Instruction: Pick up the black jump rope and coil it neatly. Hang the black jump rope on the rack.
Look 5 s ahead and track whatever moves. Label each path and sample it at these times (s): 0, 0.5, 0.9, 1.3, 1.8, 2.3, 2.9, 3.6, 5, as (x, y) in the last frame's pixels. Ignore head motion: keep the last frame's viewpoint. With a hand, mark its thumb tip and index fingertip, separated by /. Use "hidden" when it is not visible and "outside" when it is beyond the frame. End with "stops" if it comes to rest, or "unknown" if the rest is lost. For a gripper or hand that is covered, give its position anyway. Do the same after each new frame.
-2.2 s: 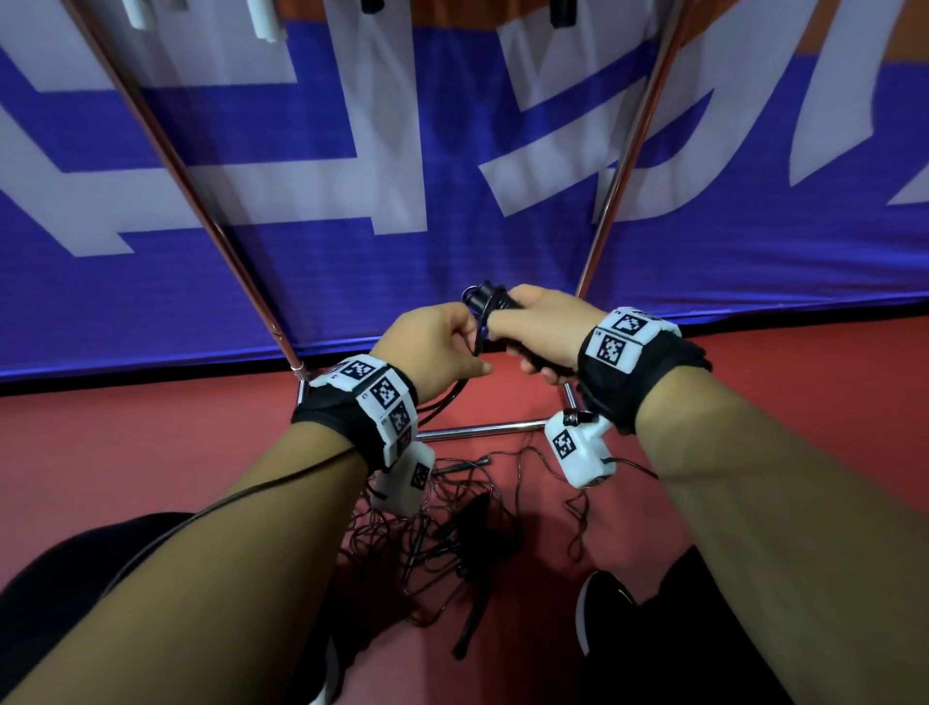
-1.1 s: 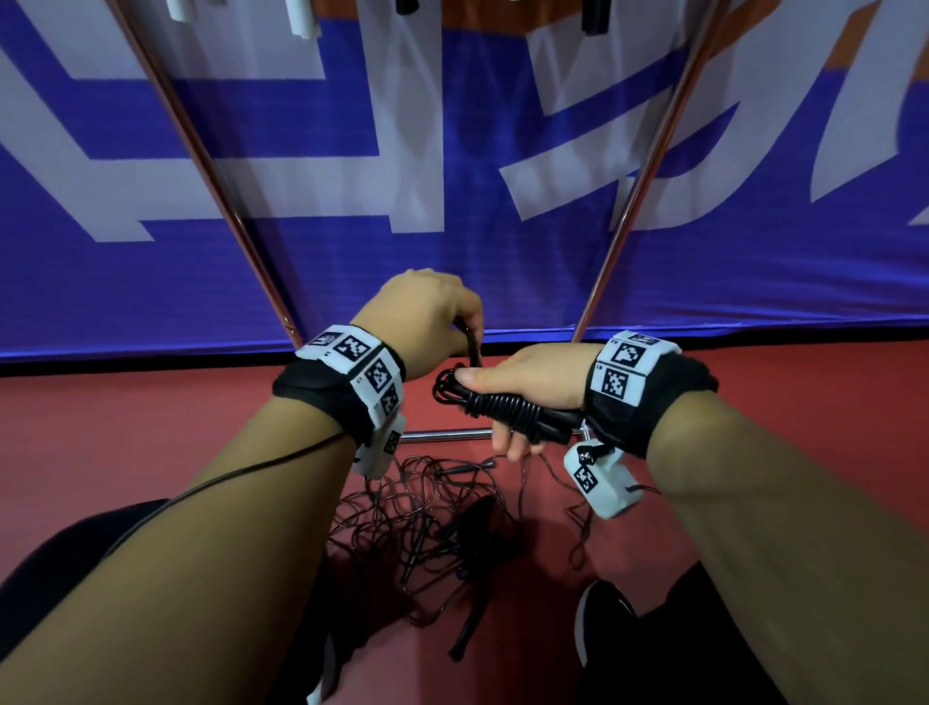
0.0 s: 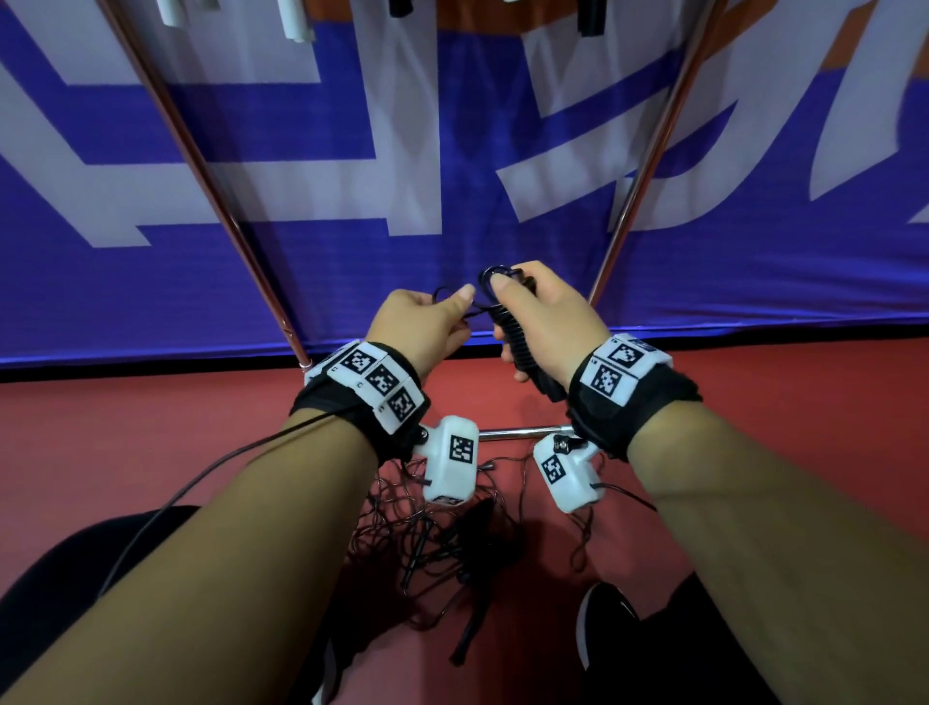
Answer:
black jump rope with thick cord: (518, 337) (509, 343) (508, 341) (506, 337) (501, 343) (503, 343) (490, 368) (518, 275) outside
left hand: (470, 292)/(461, 313) (469, 288)/(490, 300) (468, 296)/(480, 288) (466, 287)/(482, 283) (476, 272)/(481, 283) (479, 295)/(487, 276) (462, 262)/(472, 254) (588, 141)/(564, 150) outside
right hand: (495, 275)/(495, 288) (494, 280)/(492, 298) (498, 273)/(490, 299) (501, 265)/(491, 294) (496, 269)/(489, 304) (506, 281)/(487, 307) (470, 336)/(477, 348) (566, 187)/(576, 212) outside

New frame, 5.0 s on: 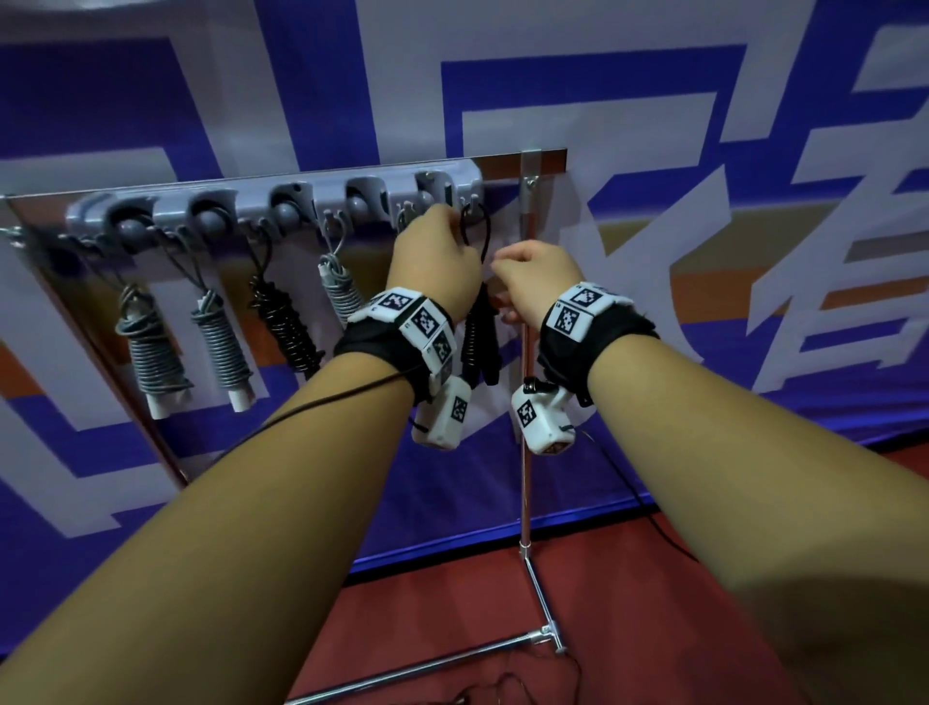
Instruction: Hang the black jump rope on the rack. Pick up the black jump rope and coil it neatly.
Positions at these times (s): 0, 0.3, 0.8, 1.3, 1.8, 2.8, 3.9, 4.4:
black jump rope with thin cord: outside outside outside outside outside outside (341, 692) (346, 633)
left hand: (458, 250)/(463, 226) (460, 372)/(472, 364) (444, 617)/(453, 612) outside outside outside/(410, 698) (337, 565)/(347, 567) (375, 624)/(392, 588)
right hand: (498, 268)/(488, 263) (495, 382)/(491, 394) (489, 621)/(484, 630) outside outside outside (405, 583)/(400, 585) (382, 510)/(370, 538)

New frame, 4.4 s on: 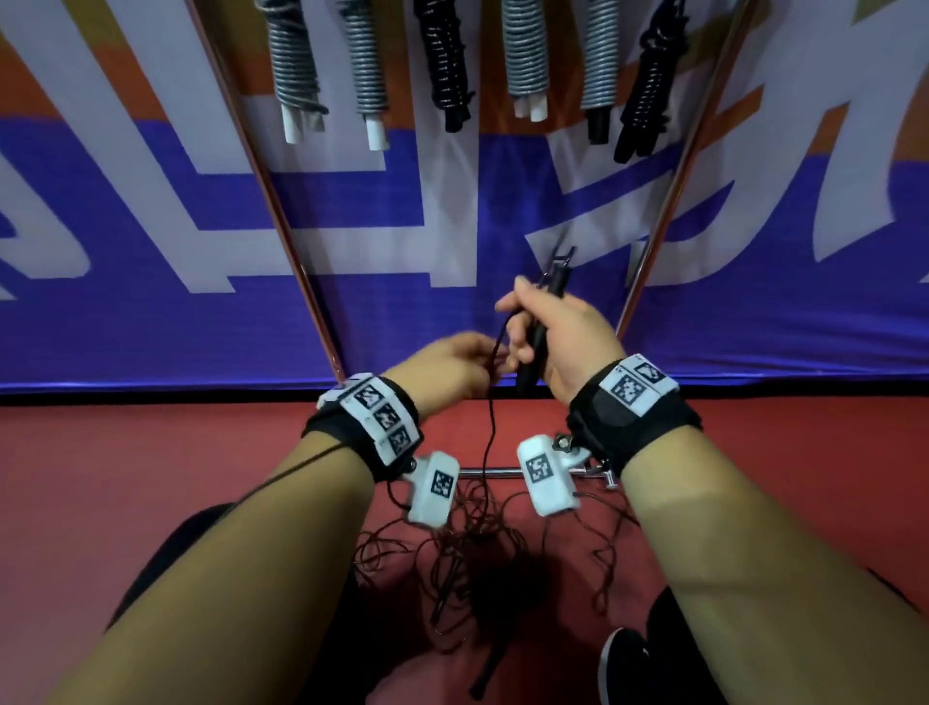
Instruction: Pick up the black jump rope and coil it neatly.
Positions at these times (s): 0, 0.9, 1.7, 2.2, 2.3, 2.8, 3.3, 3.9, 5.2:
black jump rope with thin cord: (531, 334) (543, 342) (540, 348) (570, 336) (572, 336) (561, 362) (552, 340) (540, 382) (562, 336)
left hand: (491, 392)/(508, 367) (493, 379)/(511, 359) (475, 348)/(494, 327) (542, 366)/(547, 329) (544, 375)/(545, 345) (494, 300)/(496, 305) (513, 388)/(520, 376) (447, 266)/(462, 273) (509, 354)/(536, 357)
right hand: (520, 281)/(503, 308) (520, 299)/(526, 306) (513, 319)/(505, 325) (554, 289)/(543, 294) (557, 287)/(547, 291) (532, 336)/(520, 328) (529, 295)/(524, 301) (503, 371)/(493, 373) (549, 286)/(538, 290)

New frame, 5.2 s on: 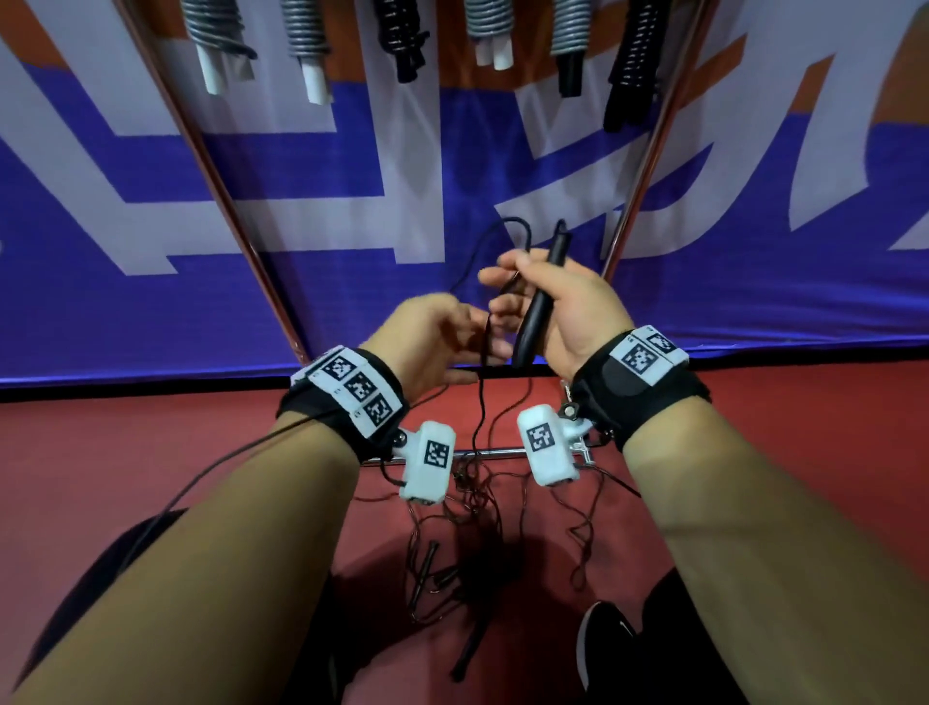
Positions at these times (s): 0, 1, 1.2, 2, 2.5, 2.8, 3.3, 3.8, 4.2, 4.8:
black jump rope with thin cord: (530, 317) (526, 322) (536, 326) (535, 330) (532, 347) (514, 361) (512, 390) (502, 378) (498, 356) (490, 329)
left hand: (477, 335)/(507, 338) (485, 395)/(502, 388) (491, 348)/(503, 358) (511, 372)/(505, 363) (497, 353)/(497, 350) (490, 311)/(481, 302) (492, 322)/(484, 309) (463, 338)/(492, 332) (452, 316)/(480, 313) (451, 296)/(467, 304)
right hand: (519, 259)/(507, 264) (513, 262)/(501, 271) (526, 276)/(510, 272) (528, 263)/(524, 270) (559, 252)/(543, 255) (496, 320)/(497, 335) (487, 367)/(489, 344) (492, 373)/(492, 369) (473, 372)/(491, 354) (495, 344)/(495, 348)

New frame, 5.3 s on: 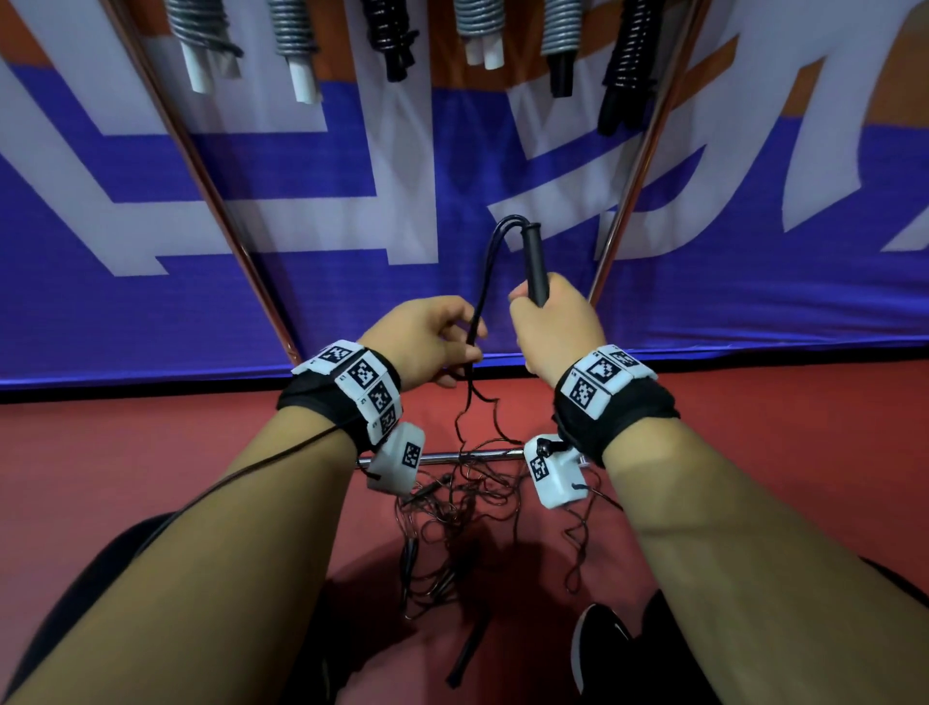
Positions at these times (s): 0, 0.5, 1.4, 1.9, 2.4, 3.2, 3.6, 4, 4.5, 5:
black jump rope with thin cord: (525, 283) (525, 288) (487, 309) (474, 311) (539, 269) (527, 270) (471, 316) (468, 380) (504, 339) (489, 322)
left hand: (473, 350)/(478, 337) (511, 362)/(503, 338) (496, 280)/(477, 256) (483, 276)/(470, 268) (495, 358)/(505, 346) (443, 305)/(454, 326) (396, 225)/(446, 278) (488, 311)/(485, 331) (502, 341)/(496, 356) (499, 303)/(496, 338)
right hand: (517, 293)/(514, 297) (469, 288)/(506, 295) (475, 343)/(470, 328) (455, 351)/(466, 337) (512, 290)/(504, 284) (503, 300)/(506, 291) (470, 368)/(472, 302) (498, 422)/(501, 428) (498, 374)/(512, 371) (487, 356)/(501, 343)

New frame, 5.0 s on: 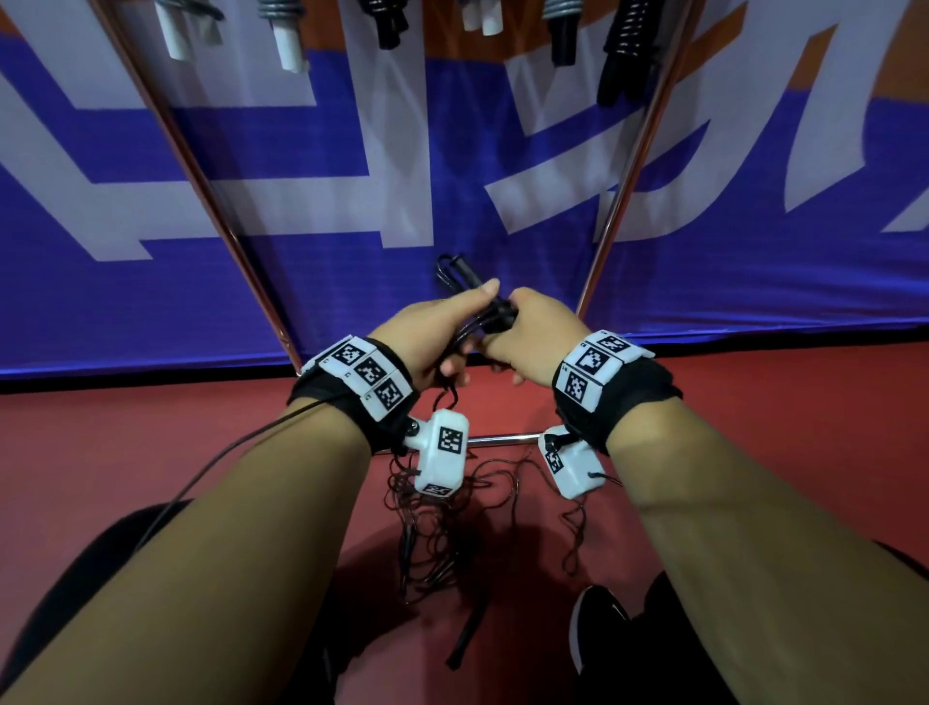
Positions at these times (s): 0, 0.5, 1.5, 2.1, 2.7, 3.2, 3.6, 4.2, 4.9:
black jump rope with thin cord: (488, 305) (487, 311) (490, 359) (475, 364) (498, 323) (508, 303) (482, 308) (470, 320) (470, 331)
left hand: (498, 285)/(495, 322) (502, 295)/(491, 311) (474, 341)/(480, 345) (470, 316)/(471, 320) (485, 335)/(480, 332) (475, 330)/(482, 344) (468, 355)/(468, 368) (476, 272)/(461, 283) (464, 269)/(453, 292)
right hand: (486, 341)/(500, 327) (482, 340)/(513, 319) (488, 389)/(508, 379) (467, 398)/(497, 368) (493, 352)/(490, 348) (498, 333)/(498, 329) (461, 339)/(466, 339) (459, 343)/(468, 347) (451, 337)/(462, 358)

